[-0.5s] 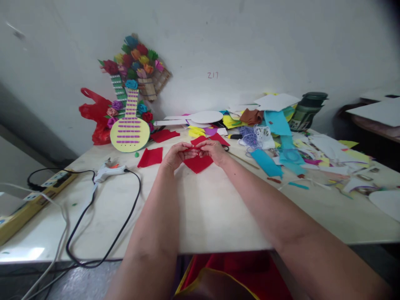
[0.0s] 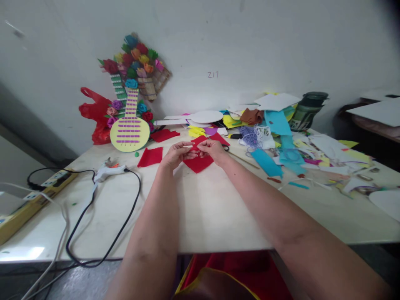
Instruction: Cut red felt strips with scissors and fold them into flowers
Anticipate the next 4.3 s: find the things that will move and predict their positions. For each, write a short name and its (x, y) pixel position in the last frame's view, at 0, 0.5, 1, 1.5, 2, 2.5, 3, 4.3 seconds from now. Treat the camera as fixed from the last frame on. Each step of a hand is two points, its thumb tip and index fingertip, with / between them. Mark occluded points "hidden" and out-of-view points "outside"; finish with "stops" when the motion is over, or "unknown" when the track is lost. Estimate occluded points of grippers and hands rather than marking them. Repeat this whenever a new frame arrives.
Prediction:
narrow red felt strip: (194, 148) (191, 147) (190, 144) (189, 145) (185, 143) (186, 145) (189, 144) (191, 146)
left hand: (190, 150)/(193, 144) (186, 145)/(186, 144) (194, 144)/(192, 147) (193, 145)/(191, 147) (187, 143)/(185, 145) (186, 143)/(183, 146) (191, 142)/(188, 146) (192, 141)/(189, 145)
right hand: (197, 146)/(199, 146) (198, 146)/(199, 145) (197, 143)/(199, 143) (197, 147)/(201, 151) (201, 140)/(201, 148) (195, 147)/(198, 152) stops

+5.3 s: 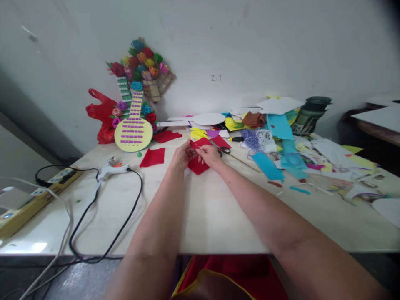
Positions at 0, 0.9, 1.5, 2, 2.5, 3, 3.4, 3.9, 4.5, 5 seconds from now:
narrow red felt strip: (193, 146) (193, 145) (191, 144) (194, 143) (193, 144) (194, 144) (195, 142) (242, 138) stops
left hand: (191, 138)/(191, 146) (196, 142)/(193, 147) (192, 141)/(189, 146) (189, 144)/(191, 144) (193, 147)/(195, 139) (193, 146)/(195, 140) (194, 145)/(195, 139) (194, 148)/(192, 144) (198, 155)/(190, 154) (193, 144)/(191, 146)
right hand: (197, 150)/(200, 156) (197, 148)/(201, 154) (197, 147)/(201, 155) (199, 145)/(202, 152) (201, 146)/(199, 150) (202, 146)/(199, 149) (199, 147)/(201, 151) (238, 139)/(240, 135) (213, 150)/(211, 147) (209, 147)/(211, 149)

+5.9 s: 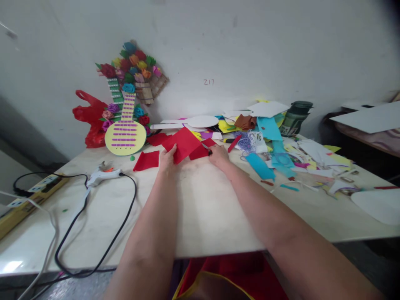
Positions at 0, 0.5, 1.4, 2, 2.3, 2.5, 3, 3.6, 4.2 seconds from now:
square red felt sheet: (181, 144) (179, 145) (187, 145) (202, 167) (203, 168) (203, 167) (192, 153) (176, 148) (174, 146)
black-handled scissors: (208, 149) (210, 148) (232, 149) (231, 149) (236, 149) stops
long wide red felt strip: (200, 151) (200, 151) (200, 151) (200, 151) (200, 151) (200, 151) (211, 146) (209, 147) (207, 148)
left hand: (178, 145)/(176, 144) (175, 145)/(174, 144) (181, 144)/(180, 144) (197, 155)/(195, 153) (196, 159)/(195, 154) (195, 159)/(194, 154) (182, 148)/(180, 149) (167, 145)/(167, 146) (166, 143)/(166, 145)
right hand: (211, 154)/(208, 149) (214, 152)/(208, 146) (215, 154)/(216, 152) (215, 154)/(213, 151) (224, 150)/(223, 148) (214, 149)/(212, 148) (208, 154)/(207, 154) unknown

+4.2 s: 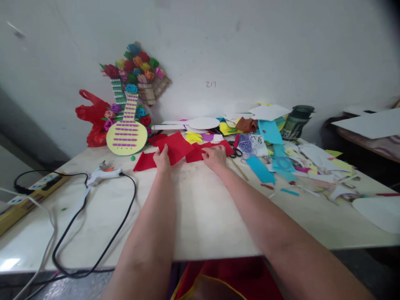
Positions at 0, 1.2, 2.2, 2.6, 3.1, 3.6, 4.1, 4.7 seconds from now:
square red felt sheet: (175, 148) (173, 142) (176, 146) (176, 146) (177, 150) (178, 147) (179, 145) (192, 137)
long wide red felt strip: (208, 150) (195, 157) (203, 154) (206, 154) (211, 152) (208, 153) stops
right hand: (204, 153)/(203, 149) (209, 156)/(213, 154) (231, 147)/(230, 141) (233, 146)/(235, 138) (191, 165)/(191, 158) (192, 164)/(196, 157) (195, 150)/(196, 146) (192, 138)/(195, 136)

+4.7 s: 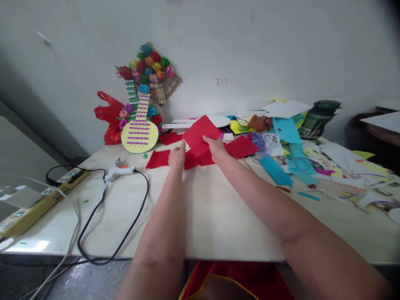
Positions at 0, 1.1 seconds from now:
square red felt sheet: (202, 136) (201, 147)
left hand: (187, 143)/(186, 150) (186, 153)/(183, 155)
right hand: (203, 137)/(205, 134) (202, 146)/(204, 143)

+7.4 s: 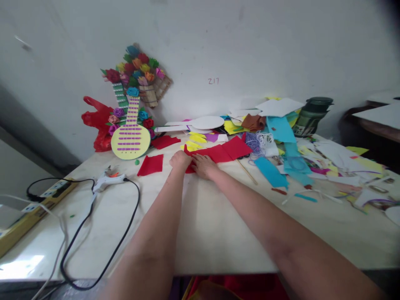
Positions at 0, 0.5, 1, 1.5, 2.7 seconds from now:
right hand: (191, 165)/(191, 158) (191, 165)/(191, 157) (196, 164)/(196, 156) (195, 164)/(195, 157) (232, 150)/(240, 143)

